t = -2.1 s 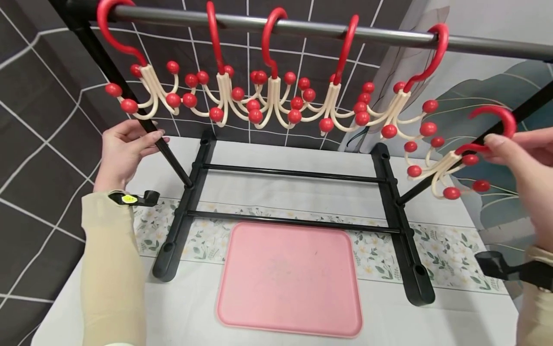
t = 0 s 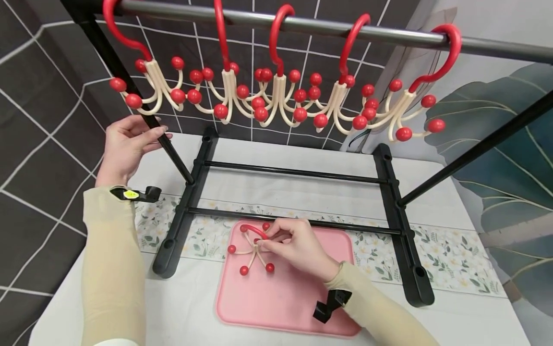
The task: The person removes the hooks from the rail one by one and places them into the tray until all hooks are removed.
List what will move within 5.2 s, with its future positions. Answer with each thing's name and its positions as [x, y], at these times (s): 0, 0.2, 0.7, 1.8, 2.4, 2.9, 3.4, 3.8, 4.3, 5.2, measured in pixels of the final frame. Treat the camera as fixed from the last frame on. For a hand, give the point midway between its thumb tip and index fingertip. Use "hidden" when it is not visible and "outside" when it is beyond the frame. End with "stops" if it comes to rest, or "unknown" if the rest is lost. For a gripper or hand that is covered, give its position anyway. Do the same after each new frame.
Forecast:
red and cream multi-prong hook: [405, 101] [405, 101] [405, 101] [405, 101] [405, 101] [404, 101] [405, 100] [411, 100] [436, 90] [417, 142]
right hand: [265, 245] [261, 243] [261, 239] [391, 159] [482, 78] [463, 54] [456, 58] [463, 57] [500, 43] [466, 115]

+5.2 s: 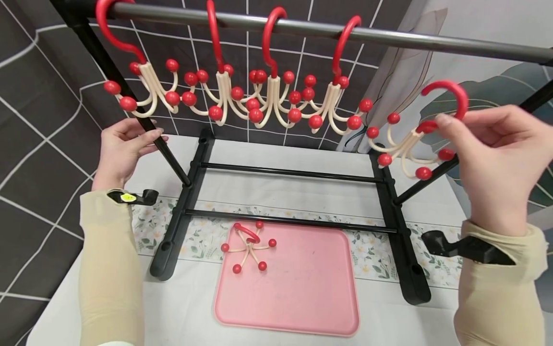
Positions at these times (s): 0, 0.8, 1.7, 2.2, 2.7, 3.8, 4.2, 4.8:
red and cream multi-prong hook: [410, 141] [332, 214] [294, 248] [286, 248] stops
right hand: [457, 114] [353, 202] [310, 242] [302, 246] [308, 230] [381, 118] [372, 67] [340, 53]

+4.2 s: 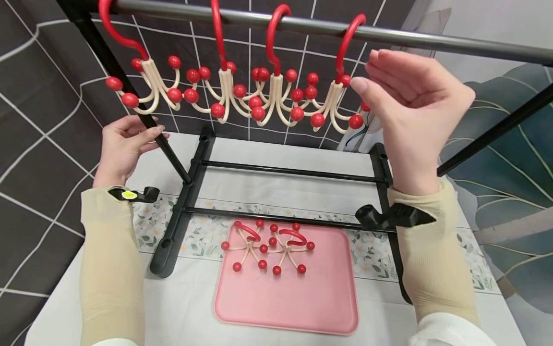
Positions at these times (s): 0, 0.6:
right hand: [376, 66] [344, 52]

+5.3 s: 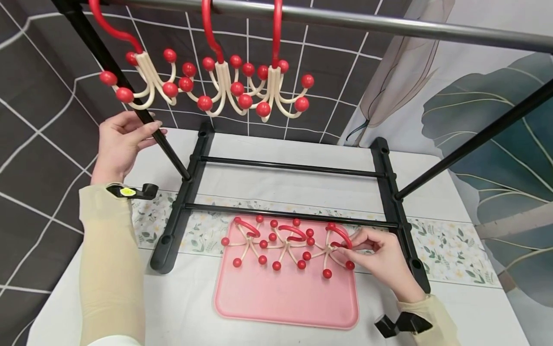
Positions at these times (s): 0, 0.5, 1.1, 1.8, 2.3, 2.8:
right hand: [350, 252] [355, 240] [380, 184] [344, 109] [293, 52] [271, 35]

